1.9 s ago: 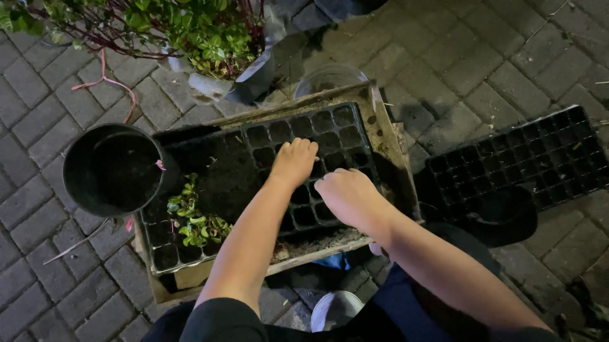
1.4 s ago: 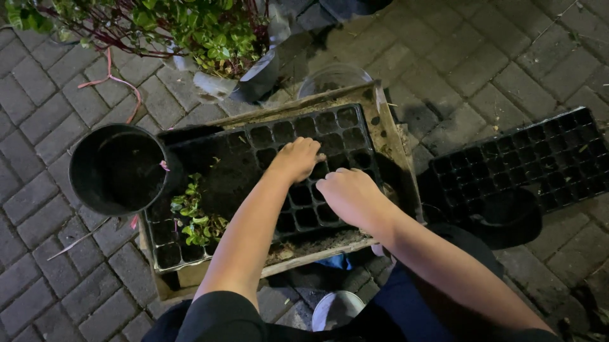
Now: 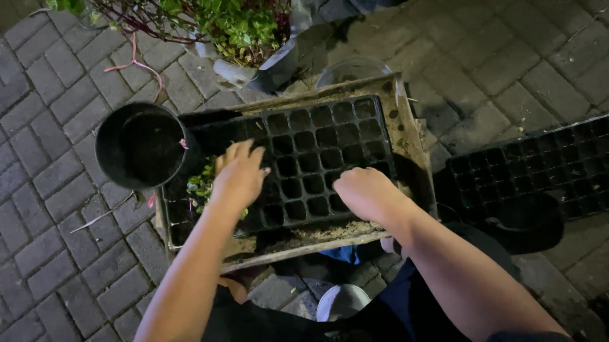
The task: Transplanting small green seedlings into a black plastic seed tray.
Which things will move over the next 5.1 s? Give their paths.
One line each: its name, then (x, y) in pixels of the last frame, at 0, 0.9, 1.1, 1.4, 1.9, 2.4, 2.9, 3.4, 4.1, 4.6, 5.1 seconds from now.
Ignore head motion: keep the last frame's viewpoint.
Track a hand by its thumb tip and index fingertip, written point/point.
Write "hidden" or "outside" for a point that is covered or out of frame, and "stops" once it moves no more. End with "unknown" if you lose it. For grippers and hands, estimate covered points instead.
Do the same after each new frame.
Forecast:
left hand: (266, 172)/(261, 152) (329, 150)/(327, 144) (283, 164)/(280, 163) (283, 159)/(276, 147) (329, 142)/(332, 141) (322, 161)/(324, 155) (254, 184)/(257, 162) (281, 197)/(274, 197) (302, 234)/(301, 243) (279, 220)/(276, 209) (287, 226)/(290, 220)
right hand: (358, 192)/(353, 202) (350, 196)/(350, 206) (354, 193)/(350, 201) (366, 185)/(362, 191) (359, 189)/(354, 196) (360, 188)/(356, 194) (353, 172)/(352, 181) (327, 159)/(326, 157) (299, 148)/(300, 155) (297, 138)/(305, 135) (288, 134)/(294, 131)

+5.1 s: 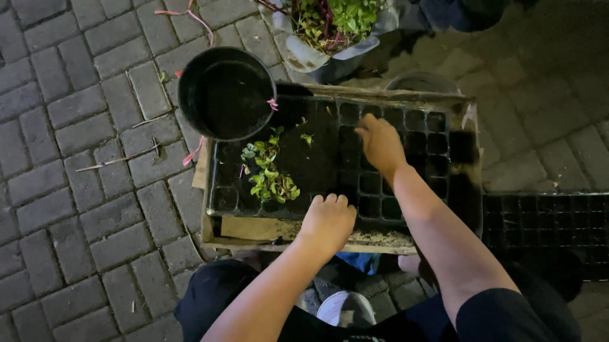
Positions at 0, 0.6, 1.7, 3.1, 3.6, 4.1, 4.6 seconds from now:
left hand: (342, 223)/(344, 218) (342, 203)/(350, 182) (333, 202)/(350, 179) (341, 204)/(352, 185) (352, 158)/(350, 139) (353, 155)/(351, 138) (349, 154)/(348, 145)
right hand: (358, 131)/(363, 129) (352, 136)/(355, 132) (358, 144)/(355, 136) (359, 137)/(360, 134) (403, 168)/(408, 165) (418, 208)/(408, 199) (414, 214)/(406, 209)

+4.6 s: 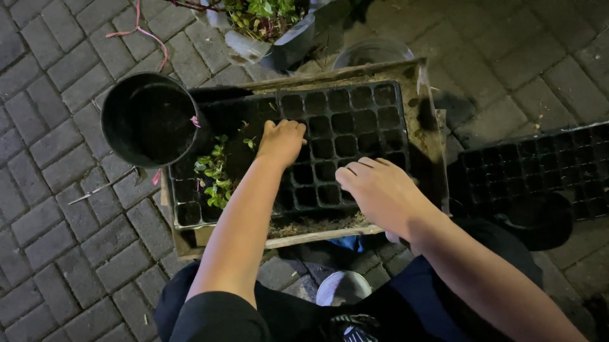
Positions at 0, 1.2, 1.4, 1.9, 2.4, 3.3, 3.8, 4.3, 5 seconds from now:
left hand: (302, 139)/(301, 130) (311, 123)/(300, 133) (299, 137)/(289, 151) (275, 181)/(280, 159) (279, 169)/(279, 164) (289, 182)/(285, 176) (286, 183)/(283, 175) (284, 178)/(279, 169) (297, 144)/(313, 125)
right hand: (354, 189)/(348, 186) (361, 194)/(350, 194) (354, 191)/(352, 191) (350, 182)/(349, 180) (362, 134)/(358, 123) (322, 129)/(323, 130) (325, 124)/(325, 125) (325, 124)/(326, 121) (374, 161)/(387, 171)

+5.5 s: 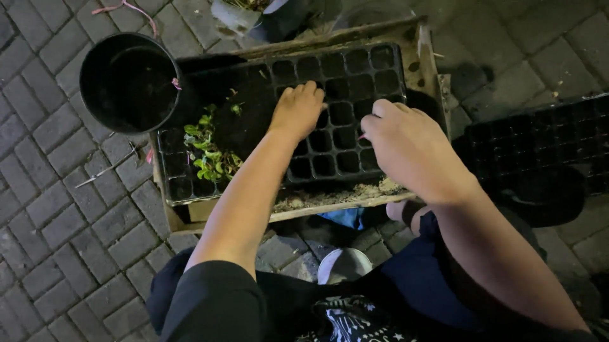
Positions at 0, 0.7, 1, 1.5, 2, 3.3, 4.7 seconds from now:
small thin reddish stick: (362, 139) (356, 136) (352, 135) (353, 135) (348, 124) hidden hidden
left hand: (323, 105)/(317, 100) (320, 107)/(319, 101) (320, 109)/(319, 105) (333, 100)/(319, 107) (320, 108)/(320, 105) (311, 166)/(311, 138) (304, 157)/(301, 151)
right hand: (384, 129)/(387, 148) (372, 127)/(367, 140) (368, 126)/(364, 140) (368, 128)/(362, 137) (360, 116)/(360, 130) (348, 122)/(346, 117) (334, 85)/(337, 91)

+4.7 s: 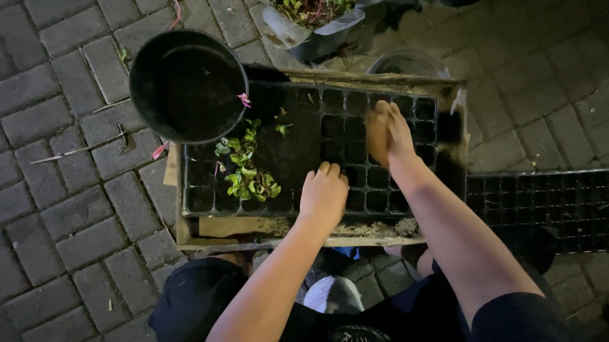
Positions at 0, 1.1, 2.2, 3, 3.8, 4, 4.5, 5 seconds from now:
left hand: (344, 191)/(338, 182) (345, 193)/(340, 186) (359, 130)/(356, 126) (357, 144)/(353, 133) (364, 145)/(360, 140) (368, 138)/(364, 135) (292, 137)/(292, 127) (312, 185)/(310, 157)
right hand: (376, 123)/(375, 128) (364, 127)/(362, 129) (422, 179)/(415, 185) (422, 182)/(413, 192) (427, 182)/(420, 193) (427, 180)/(415, 190) (416, 189)/(414, 195) (418, 164)/(407, 165)

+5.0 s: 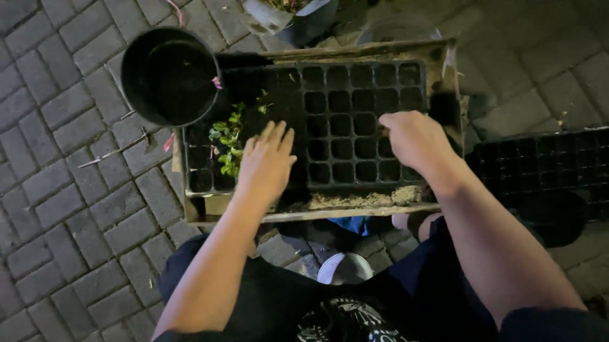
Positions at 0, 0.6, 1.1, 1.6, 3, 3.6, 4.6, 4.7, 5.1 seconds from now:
small thin reddish stick: hidden hidden hidden (405, 124) (402, 124) (362, 122) (361, 110) (364, 118) (364, 127)
left hand: (294, 158)/(291, 133) (315, 160)/(314, 151) (316, 163)/(317, 155) (365, 134)/(364, 132) (287, 127)/(287, 115) (302, 146)/(300, 132) (329, 147)/(326, 126) (335, 133)/(329, 127) (326, 132)/(327, 128)
right hand: (395, 129)/(388, 132) (371, 128)/(367, 127) (378, 120)/(375, 121) (429, 133)/(423, 131) (409, 115)/(416, 136) (374, 126)/(367, 127) (369, 109)/(373, 106) (366, 117)/(374, 114) (368, 121)/(376, 131)

